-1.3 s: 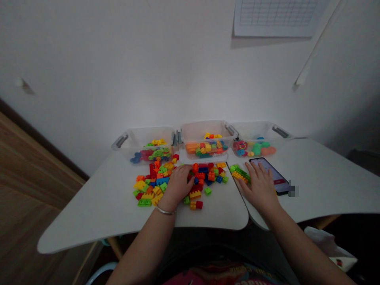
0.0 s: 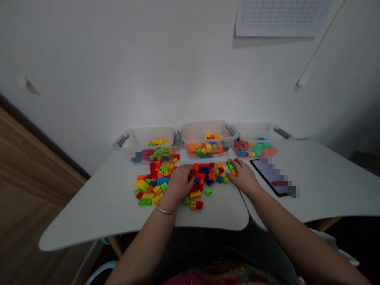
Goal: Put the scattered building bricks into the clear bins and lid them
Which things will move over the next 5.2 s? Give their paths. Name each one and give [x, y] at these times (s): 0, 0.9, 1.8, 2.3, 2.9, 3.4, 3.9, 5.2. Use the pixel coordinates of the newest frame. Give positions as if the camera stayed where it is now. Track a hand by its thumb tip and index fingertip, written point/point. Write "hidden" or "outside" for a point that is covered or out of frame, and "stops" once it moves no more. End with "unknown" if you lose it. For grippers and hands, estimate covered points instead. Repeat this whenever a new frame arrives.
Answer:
long yellow brick: [233, 172] [231, 167] [212, 169] stops
yellow brick: [222, 165] [222, 165] [222, 165] [222, 165] [218, 167] [237, 138] [220, 130] hidden
green brick: [230, 165] [227, 163] [207, 161] [211, 164] stops
right hand: [227, 171]/[232, 160] [227, 166]/[230, 161] [210, 159]/[211, 155] [222, 167]/[222, 163] [220, 173]/[219, 167] [237, 144]/[240, 139] [224, 134]/[225, 130] [226, 170]/[224, 163]

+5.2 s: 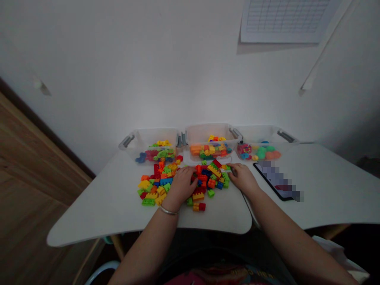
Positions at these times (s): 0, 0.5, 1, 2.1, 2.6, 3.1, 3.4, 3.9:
small green brick: [228, 168] [231, 171] [249, 141] hidden hidden hidden hidden hidden
right hand: [228, 172]/[226, 165] [230, 173]/[228, 170] [245, 144]/[252, 138] [226, 136]/[225, 135] [217, 170]/[216, 167] [219, 176]/[218, 172] stops

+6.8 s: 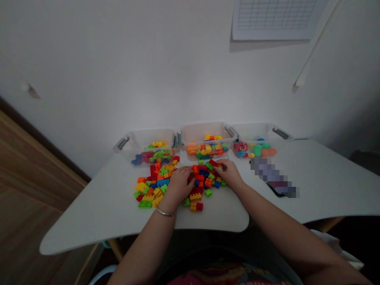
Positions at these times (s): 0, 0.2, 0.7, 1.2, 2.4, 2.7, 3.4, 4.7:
red brick: [214, 164] [215, 163] [221, 161] [227, 124] hidden hidden hidden hidden
green brick: [210, 166] [210, 166] [210, 166] [210, 166] [210, 166] [210, 166] [210, 165] [221, 136]
right hand: [214, 167]/[214, 165] [216, 167]/[216, 165] [224, 165]/[225, 161] [228, 130]/[230, 124] [219, 161]/[217, 159] [214, 171]/[212, 166] [213, 169]/[213, 166] [221, 130]/[223, 126]

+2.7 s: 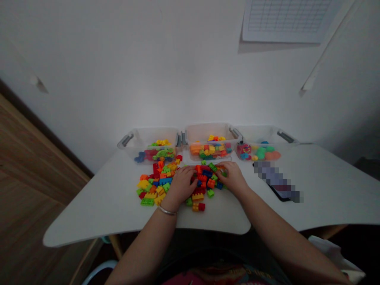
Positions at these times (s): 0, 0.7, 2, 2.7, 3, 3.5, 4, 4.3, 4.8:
green brick: [213, 167] [213, 166] [225, 137] hidden hidden hidden hidden hidden hidden
long lime green brick: [226, 177] [226, 177] [226, 177] [226, 177] [227, 177] [228, 175] [228, 176] [231, 176] [239, 142]
right hand: [217, 172]/[215, 167] [216, 170]/[216, 167] [226, 131]/[228, 127] [229, 158]/[227, 152] [227, 178]/[223, 175] [232, 177]/[231, 176] [228, 179]/[229, 175] [232, 179]/[232, 174] [237, 146]/[240, 141]

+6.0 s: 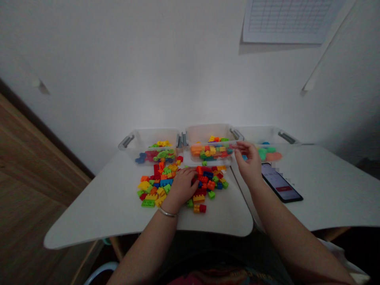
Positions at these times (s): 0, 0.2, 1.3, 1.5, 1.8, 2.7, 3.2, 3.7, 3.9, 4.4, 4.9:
small cream brick: [224, 168] [224, 168] [224, 168] [225, 168] [228, 168] [218, 132] hidden hidden hidden hidden hidden
right hand: [236, 150]/[236, 143] [233, 163]/[233, 158] [230, 174]/[226, 170] [229, 175]/[225, 172] [229, 176]/[226, 172] [218, 135]/[220, 132] [217, 140]/[216, 137] [225, 168]/[222, 164] [227, 175]/[224, 168] [227, 173]/[228, 171] [224, 173]/[225, 168]

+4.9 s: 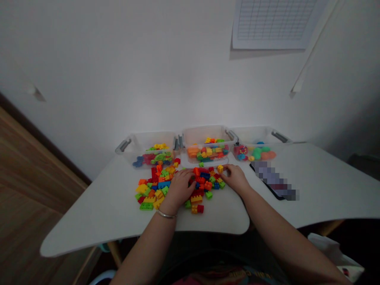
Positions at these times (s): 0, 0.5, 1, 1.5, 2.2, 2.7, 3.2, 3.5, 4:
small yellow brick: [220, 169] [225, 165] [224, 135] [208, 140] hidden hidden hidden hidden hidden
small lime green brick: [220, 180] [220, 180] [220, 180] [220, 180] [220, 180] [220, 180] [224, 180] [226, 179] [231, 165]
right hand: [220, 173]/[221, 168] [225, 169]/[223, 166] [222, 140]/[225, 135] [211, 137]/[215, 132] [216, 168]/[213, 164] [221, 184]/[218, 171] [224, 183]/[223, 173] [226, 182]/[222, 177] [229, 167]/[229, 160]

